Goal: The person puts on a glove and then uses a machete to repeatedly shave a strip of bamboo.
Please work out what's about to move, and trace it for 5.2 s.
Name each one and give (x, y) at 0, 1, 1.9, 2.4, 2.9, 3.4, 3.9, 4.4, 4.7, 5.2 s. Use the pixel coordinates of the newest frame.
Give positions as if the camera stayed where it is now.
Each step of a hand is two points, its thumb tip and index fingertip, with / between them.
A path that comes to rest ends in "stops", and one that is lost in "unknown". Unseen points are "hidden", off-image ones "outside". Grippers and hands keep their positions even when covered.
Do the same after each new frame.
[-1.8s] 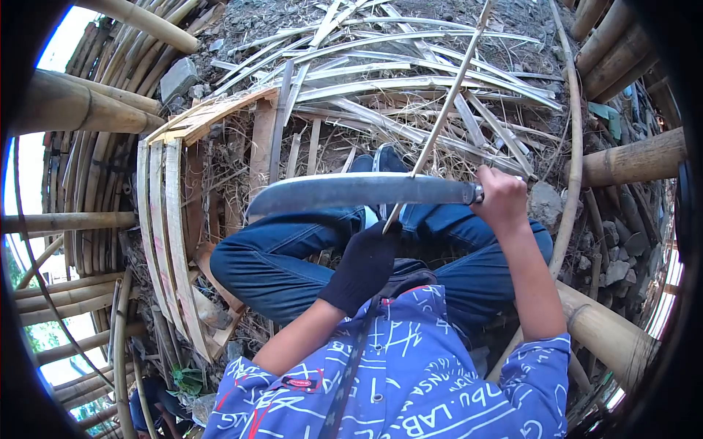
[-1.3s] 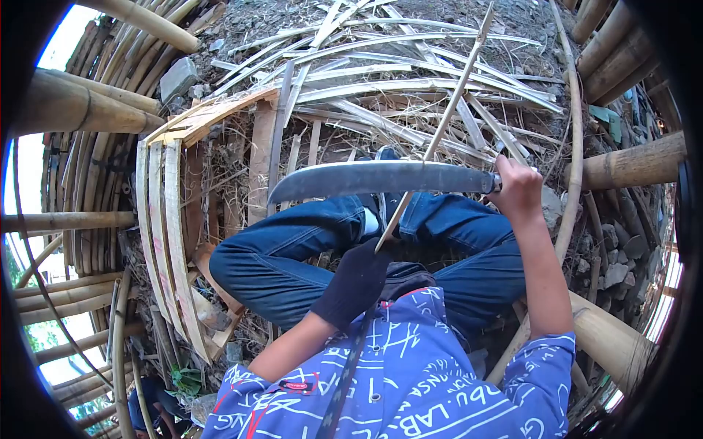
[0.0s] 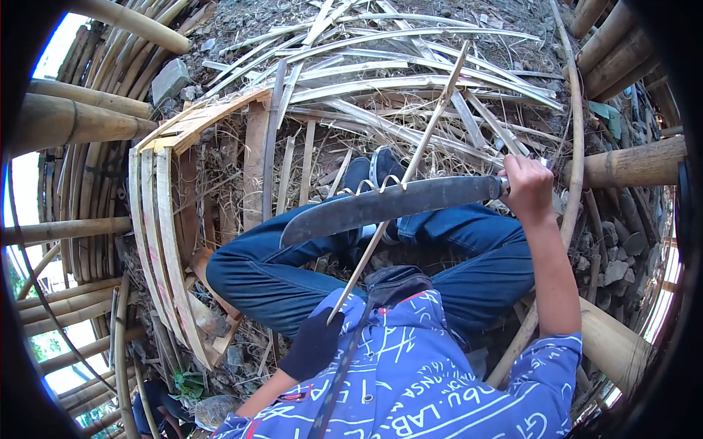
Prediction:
machete: (409, 199) (390, 186) (341, 220) (372, 175) (398, 190) (461, 114) (422, 168) (352, 183) (391, 157) (557, 118)
long bamboo strip: (409, 176) (448, 174) (401, 151) (419, 152) (427, 166) (392, 185) (327, 155) (391, 143) (394, 170) (336, 173)
left hand: (338, 316)/(338, 318) (359, 315)/(359, 303) (336, 292)/(330, 304) (350, 309)/(347, 309) (345, 323)/(347, 315) (325, 329)/(325, 330) (310, 300)/(312, 310) (335, 312)/(336, 307) (333, 324)/(337, 313) (302, 319)/(303, 327)
right hand: (505, 167)/(508, 164) (497, 177)/(504, 169) (453, 220)/(463, 214) (487, 178)/(501, 164) (511, 165)/(515, 161) (548, 153)/(550, 151) (507, 215)/(512, 215) (466, 193)/(475, 187) (490, 172)/(500, 164) (558, 160)/(558, 161)

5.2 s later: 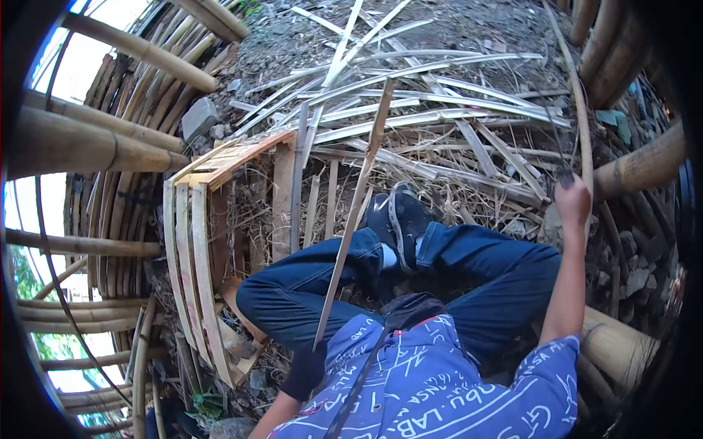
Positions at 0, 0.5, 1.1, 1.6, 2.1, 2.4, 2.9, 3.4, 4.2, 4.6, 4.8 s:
machete: (557, 137) (366, 244) (442, 180) (528, 148) (532, 134) (480, 248) (428, 214) (469, 175) (523, 98) (472, 179) (468, 199)
long bamboo strip: (356, 209) (415, 187) (444, 204) (387, 178) (434, 172) (444, 176) (462, 192) (454, 222) (435, 225) (422, 172) (412, 177)
left hand: (324, 341)/(324, 349) (357, 313)/(353, 321) (368, 334)/(369, 327) (350, 313)/(350, 320) (372, 305)/(371, 308) (376, 307)/(375, 309) (395, 332)/(388, 329) (379, 338)/(379, 330) (369, 349)/(368, 342) (357, 318)/(361, 310) (368, 308)/(372, 323)
right hand: (561, 178)/(562, 179) (464, 254)/(473, 249) (531, 185)/(537, 178) (524, 222)/(531, 227) (494, 238)/(502, 241) (472, 256)/(482, 253) (523, 205)/(528, 203) (539, 193)/(547, 188) (556, 178)/(561, 179) (471, 249)/(479, 253) (444, 262)/(453, 260)

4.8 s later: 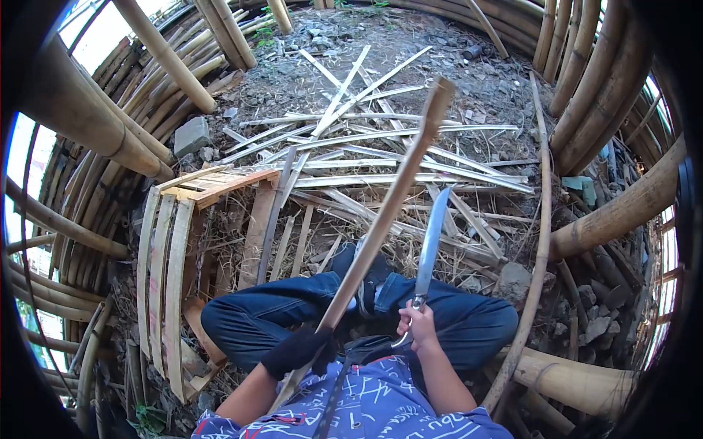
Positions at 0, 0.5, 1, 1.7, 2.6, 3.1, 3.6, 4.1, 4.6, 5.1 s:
machete: (428, 252) (465, 239) (326, 285) (310, 313) (417, 168) (406, 298) (357, 267) (337, 268) (408, 215) (399, 231)
long bamboo strip: (381, 228) (403, 228) (418, 239) (430, 222) (410, 253) (394, 241) (409, 254) (403, 249) (402, 267) (377, 277)
left hand: (331, 337)/(333, 352) (361, 341)/(342, 352) (374, 342)/(361, 341) (371, 335)/(374, 322) (365, 363)/(351, 356) (359, 329)/(344, 346) (370, 332)/(357, 348) (365, 329)/(350, 350) (350, 360)/(337, 367) (324, 363)/(313, 377)
right hand: (402, 306)/(411, 305) (426, 324)/(433, 319) (397, 318)/(403, 313) (387, 316)/(396, 311) (471, 227)/(475, 228) (403, 314)/(413, 320) (426, 283)/(436, 280) (403, 308)/(412, 306) (466, 255)/(474, 251) (468, 248)/(473, 243)

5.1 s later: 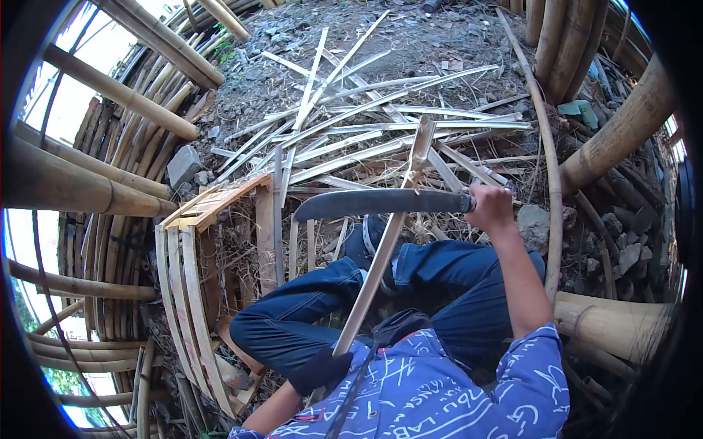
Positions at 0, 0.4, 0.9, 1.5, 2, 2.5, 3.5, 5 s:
machete: (393, 201) (388, 224) (401, 182) (458, 123) (421, 203) (335, 269) (332, 255) (337, 291)
long bamboo strip: (384, 252) (382, 256) (381, 254) (378, 236) (355, 209) (395, 192) (393, 179) (418, 197)
left hand: (350, 351)/(343, 367) (351, 349)/(344, 365) (348, 352)/(339, 370) (341, 355)/(335, 372) (347, 314)/(346, 332) (375, 301)/(373, 298) (372, 290)/(363, 281) (388, 303)/(382, 300)
right hand: (470, 201)/(474, 195) (453, 221)/(459, 218) (461, 211)/(465, 210) (469, 192)/(475, 194) (412, 279)/(420, 283) (408, 292)/(417, 289) (403, 288)/(410, 286) (415, 287)/(418, 282)

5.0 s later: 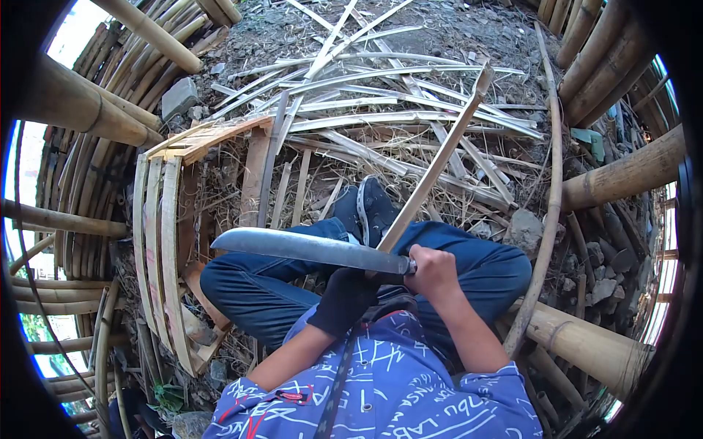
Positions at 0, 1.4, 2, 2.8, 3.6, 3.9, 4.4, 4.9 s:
machete: (327, 251) (448, 133) (321, 247) (450, 119) (330, 229) (352, 224) (439, 131) (357, 226)
long bamboo strip: (434, 170) (431, 213) (431, 153) (401, 211) (395, 172) (411, 181) (407, 207) (415, 198)
left hand: (382, 274)/(375, 270) (387, 296)/(375, 289) (386, 266)/(380, 257) (355, 309)/(342, 302) (347, 284)/(345, 290) (353, 304)/(351, 302) (349, 314)/(343, 317) (351, 318)/(343, 325)
right hand: (410, 262)/(415, 258) (480, 197)/(482, 200) (407, 257)/(416, 251) (484, 182)/(486, 183) (400, 269)/(408, 263) (436, 235)/(442, 232) (473, 204)/(477, 203) (452, 223)/(461, 213)

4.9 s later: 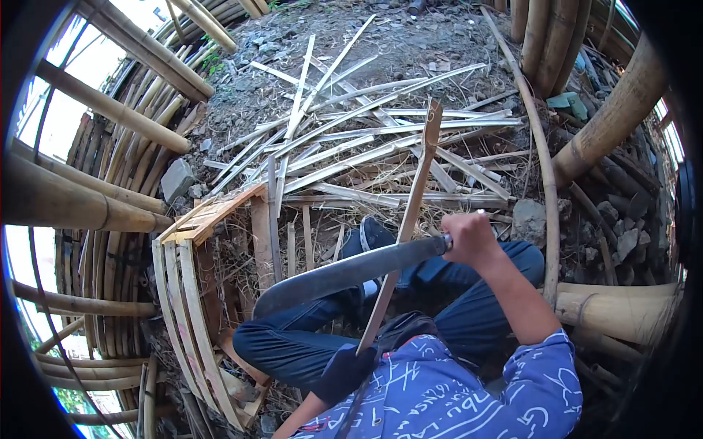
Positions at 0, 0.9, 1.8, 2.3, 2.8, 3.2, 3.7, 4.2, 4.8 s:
machete: (357, 269) (480, 102) (409, 225) (469, 165) (354, 259) (401, 179) (461, 167) (339, 280) (404, 151)
long bamboo strip: (406, 228) (438, 266) (396, 220) (413, 206) (423, 213) (419, 236) (373, 221) (410, 215) (409, 238)
left hand: (373, 352)/(368, 359) (356, 368)/(355, 370) (363, 330)/(371, 341) (379, 318)/(377, 326) (389, 313)/(387, 316) (387, 336)/(386, 333) (357, 314)/(355, 331) (376, 322)/(380, 314) (372, 346)/(375, 332)
right hand: (445, 242)/(450, 230) (514, 152)/(517, 151) (405, 282)/(413, 284) (441, 264)/(451, 269) (449, 253)/(452, 241) (477, 189)/(481, 187) (476, 232)/(480, 231) (431, 255)/(436, 248) (479, 174)/(481, 168)

